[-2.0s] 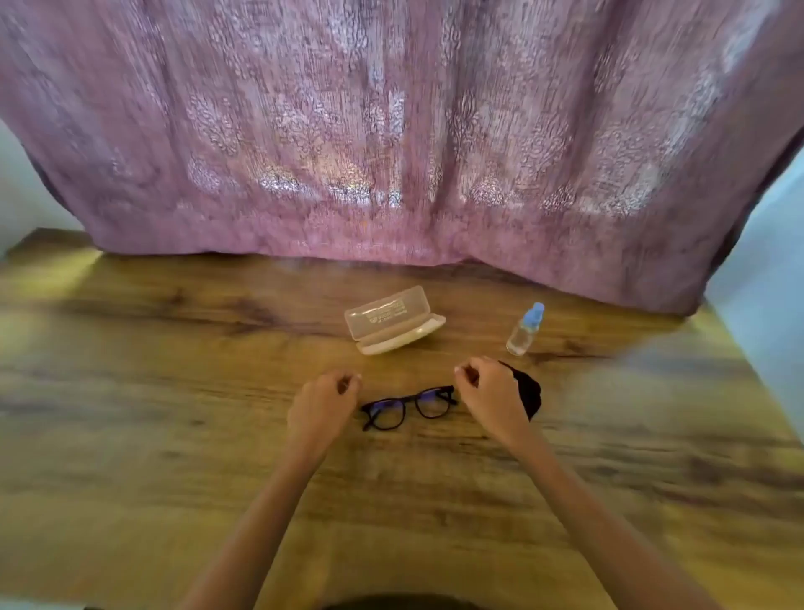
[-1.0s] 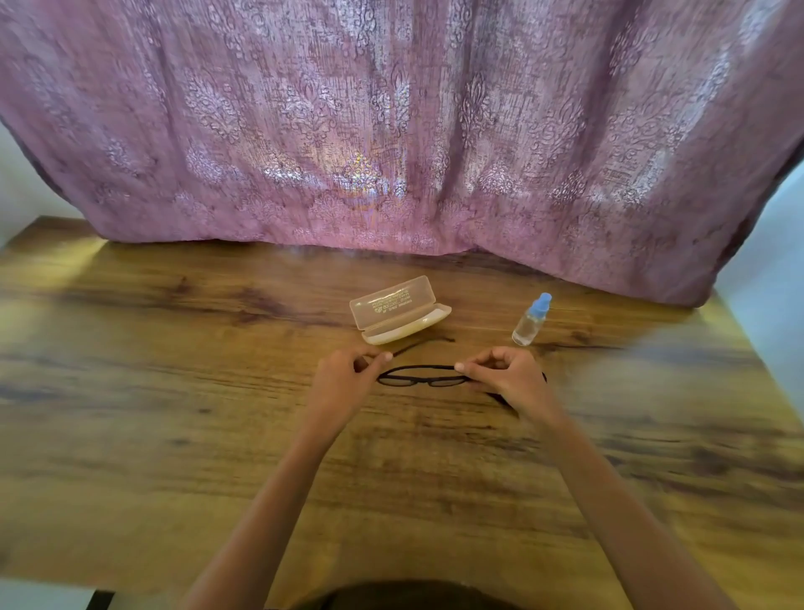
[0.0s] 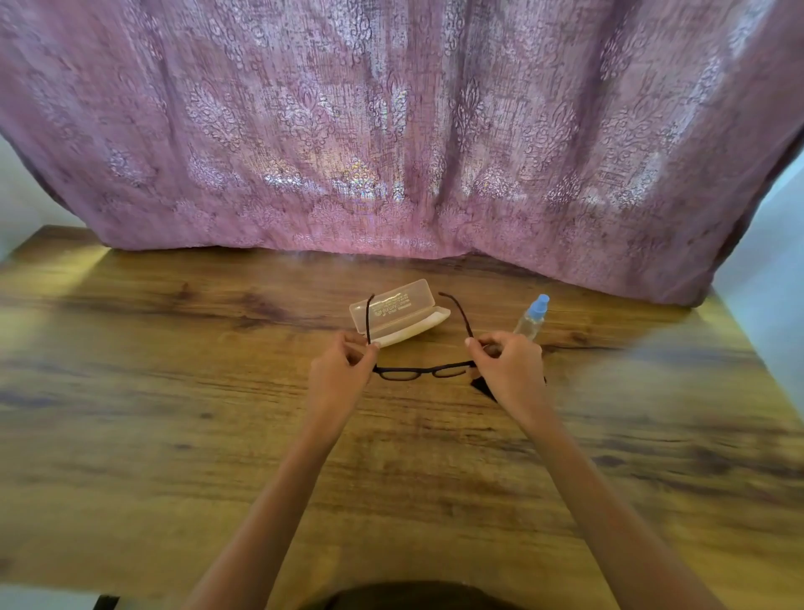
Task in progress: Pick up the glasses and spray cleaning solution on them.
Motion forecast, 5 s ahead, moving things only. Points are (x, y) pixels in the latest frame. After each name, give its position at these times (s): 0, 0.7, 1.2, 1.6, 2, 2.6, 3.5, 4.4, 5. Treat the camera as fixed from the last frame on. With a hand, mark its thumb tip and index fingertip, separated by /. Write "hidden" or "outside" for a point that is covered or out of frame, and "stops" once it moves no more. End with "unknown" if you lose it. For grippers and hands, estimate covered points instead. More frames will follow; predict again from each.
black-framed glasses: (425, 370) (469, 333) (457, 304) (450, 298) (446, 308) (447, 312) (450, 320) (452, 324) (452, 327)
small clear spray bottle with blue nozzle: (531, 319) (531, 319) (531, 319) (531, 310) (514, 346) (482, 353) (454, 352) (497, 332) (510, 337)
left hand: (376, 341)/(368, 341) (407, 337)/(423, 323) (385, 315)/(397, 301) (378, 323)/(385, 302) (381, 333)/(385, 311) (379, 339)/(383, 316) (387, 342)/(392, 319) (386, 346)/(389, 321) (382, 350)/(385, 326)
right hand: (469, 338)/(469, 346) (491, 305)/(493, 318) (523, 313)/(543, 294) (529, 309)/(541, 289) (522, 330)/(517, 313) (468, 351)/(468, 309) (436, 360)/(434, 312) (472, 344)/(480, 285) (489, 352)/(492, 298)

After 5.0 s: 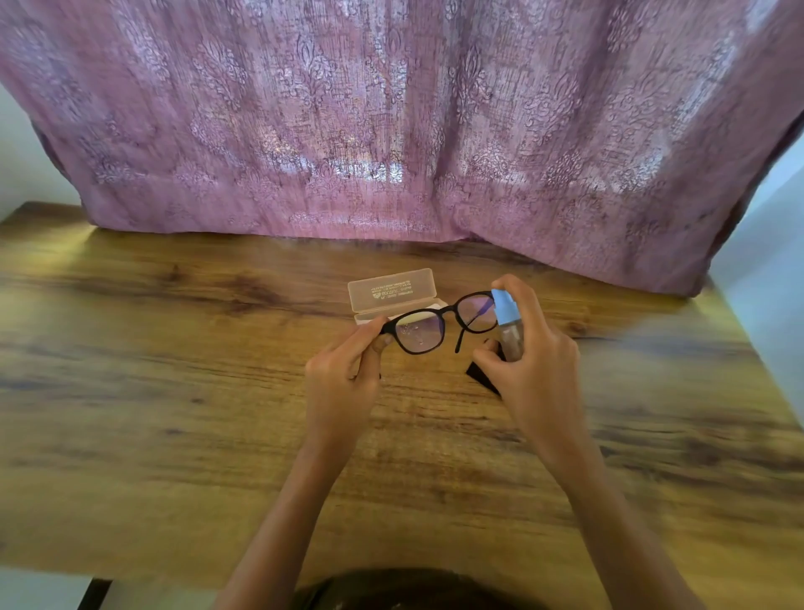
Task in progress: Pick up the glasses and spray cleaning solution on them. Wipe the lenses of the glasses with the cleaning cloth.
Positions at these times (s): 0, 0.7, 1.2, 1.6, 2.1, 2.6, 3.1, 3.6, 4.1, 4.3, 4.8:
small clear spray bottle with blue nozzle: (510, 331) (529, 317) (539, 317) (529, 316) stops
black cleaning cloth: (486, 372) (486, 372) (486, 372) (486, 372) (506, 364) (463, 371) (462, 363) (487, 354) (457, 355) (459, 352) (458, 342)
left hand: (376, 338)/(380, 313) (377, 341)/(382, 319) (379, 340)/(384, 316) (376, 340)/(381, 314) (381, 339)/(385, 314) (382, 342)/(386, 319) (408, 347)/(406, 333) (413, 340)/(409, 331) (410, 329)/(423, 325) (411, 328)/(421, 328) (418, 332)/(423, 335)
right hand: (486, 342)/(491, 286) (498, 317)/(514, 274) (526, 316)/(537, 312) (517, 317)/(530, 314) (509, 364)/(528, 359) (463, 360)/(471, 351) (460, 341)/(464, 331) (468, 344)/(482, 346) (445, 352)/(449, 328) (451, 348)/(455, 325) (452, 341)/(456, 313)

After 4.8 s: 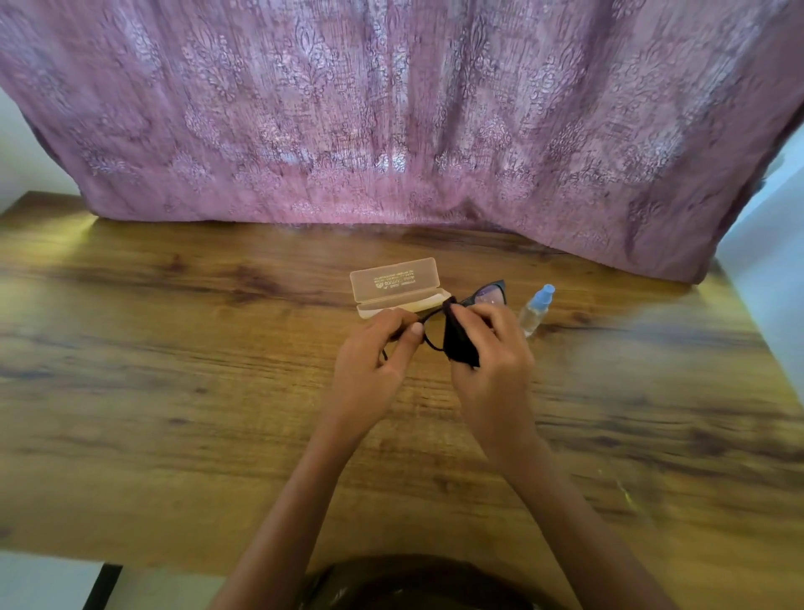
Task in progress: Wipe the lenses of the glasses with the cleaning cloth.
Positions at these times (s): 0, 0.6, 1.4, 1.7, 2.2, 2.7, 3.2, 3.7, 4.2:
black-framed glasses: (461, 309) (452, 310) (448, 307) (452, 308) (445, 309) (450, 310) (448, 303) (439, 299) (438, 297)
black cleaning cloth: (460, 337) (463, 340) (445, 335) (427, 351) (454, 342) (429, 359) (429, 355) (444, 328) (417, 354)
left hand: (420, 323)/(425, 326) (408, 321)/(417, 322) (400, 315)/(414, 313) (397, 316)/(411, 317) (396, 314)/(409, 312) (400, 313)/(413, 322) (395, 303)/(406, 318) (386, 302)/(402, 308) (381, 304)/(399, 308)
right hand: (454, 332)/(459, 304) (457, 339)/(457, 309) (446, 337)/(445, 305) (437, 354)/(425, 317) (451, 342)/(448, 309) (432, 358)/(423, 326) (430, 354)/(423, 321) (442, 329)/(443, 294) (419, 362)/(415, 324)

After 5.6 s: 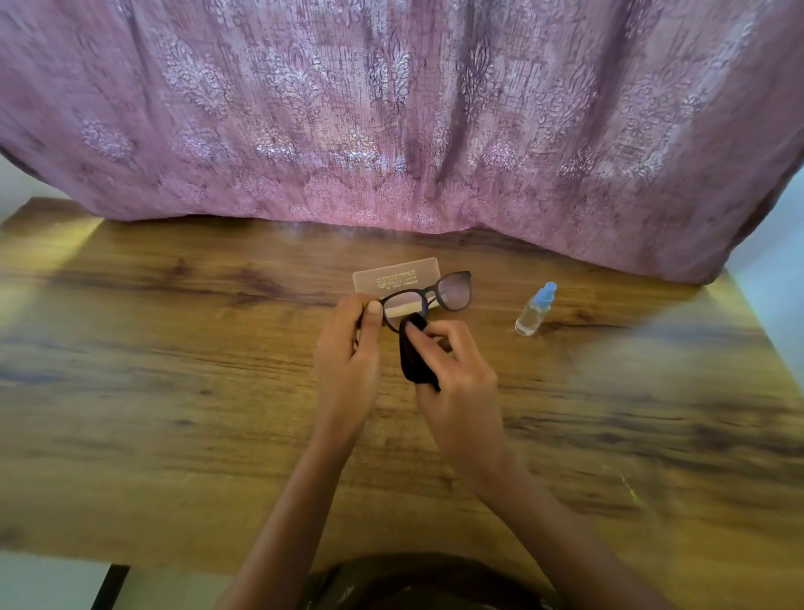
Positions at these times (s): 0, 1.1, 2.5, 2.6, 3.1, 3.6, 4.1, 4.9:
black-framed glasses: (430, 297) (420, 315) (410, 316) stops
black cleaning cloth: (416, 353) (480, 325) (449, 329) (457, 327) (433, 331) (433, 332) (445, 340) (445, 329)
left hand: (373, 303)/(390, 308) (354, 320)/(384, 327) (406, 307)/(408, 336) (402, 305)/(406, 334) (404, 307)/(404, 333) (405, 311)/(405, 338) (390, 301)/(394, 328) (400, 301)/(403, 329)
right hand: (416, 366)/(412, 322) (476, 297)/(465, 297) (446, 337)/(446, 302) (452, 336)/(453, 300) (437, 341)/(430, 304) (435, 342)/(428, 305) (446, 355)/(440, 316) (449, 342)/(443, 303)

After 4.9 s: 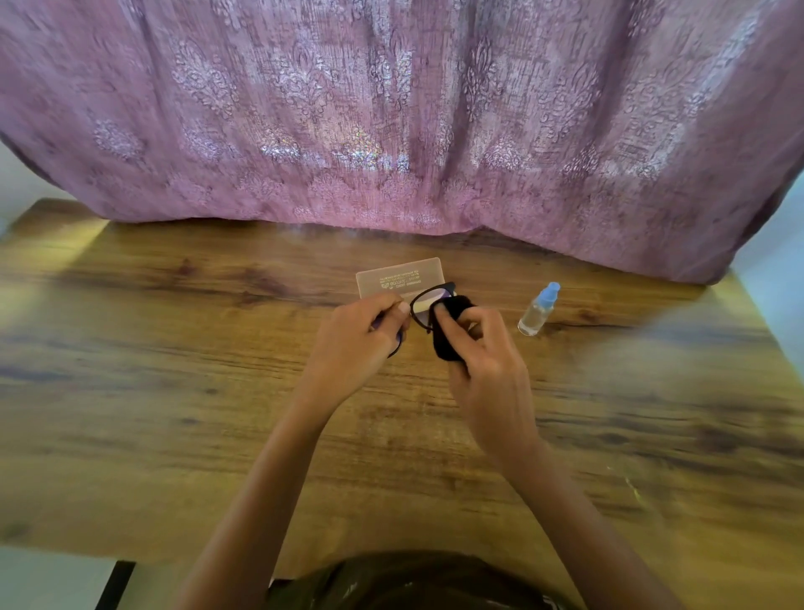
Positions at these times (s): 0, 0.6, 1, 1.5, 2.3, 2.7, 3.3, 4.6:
black cleaning cloth: (448, 328) (461, 317) (439, 326) (449, 320) (441, 332) (434, 336) (454, 314) (459, 328)
right hand: (453, 342)/(446, 302) (469, 328)/(459, 293) (444, 335)/(429, 304) (452, 333)/(436, 302) (450, 342)/(434, 309) (441, 342)/(427, 311) (462, 321)/(449, 290) (468, 339)/(454, 307)

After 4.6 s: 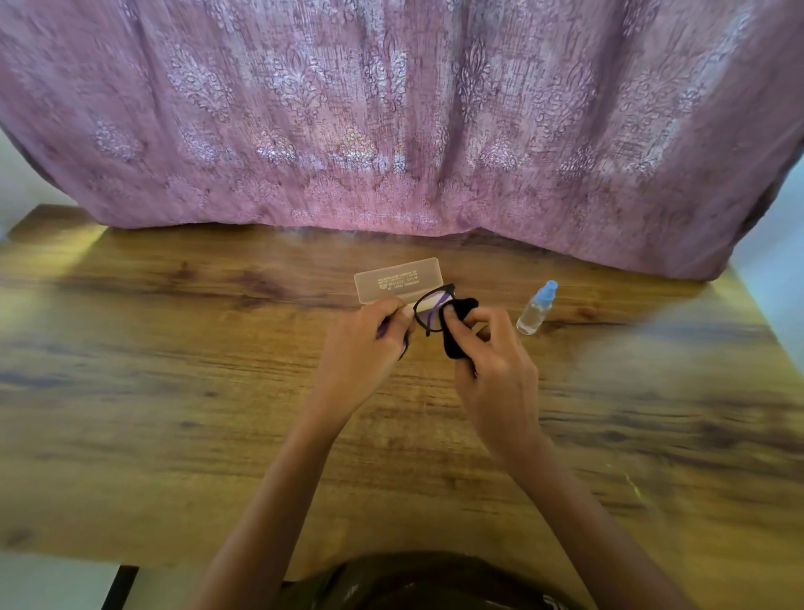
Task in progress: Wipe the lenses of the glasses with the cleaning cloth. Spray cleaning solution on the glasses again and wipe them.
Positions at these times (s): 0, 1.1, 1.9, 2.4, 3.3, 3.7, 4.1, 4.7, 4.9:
black-framed glasses: (412, 316) (417, 317) (410, 317) (406, 315) (412, 321) (406, 324) (413, 336) (407, 325) (398, 329)
black cleaning cloth: (456, 328) (446, 320) (439, 345) (439, 341) (449, 321) (474, 340) (463, 375) stops
left hand: (406, 306)/(410, 333) (411, 309)/(413, 335) (401, 307)/(405, 334) (398, 307)/(405, 333) (405, 314)/(407, 339) (400, 316)/(404, 341) (407, 327)/(415, 352) (401, 317)/(406, 295) (387, 314)/(393, 301)
right hand: (465, 339)/(451, 307) (456, 333)/(439, 300) (448, 353)/(429, 323) (453, 347)/(433, 318) (463, 332)/(442, 297) (478, 335)/(474, 313) (483, 328)/(485, 290) (430, 308)/(418, 294) (416, 311)/(403, 301)

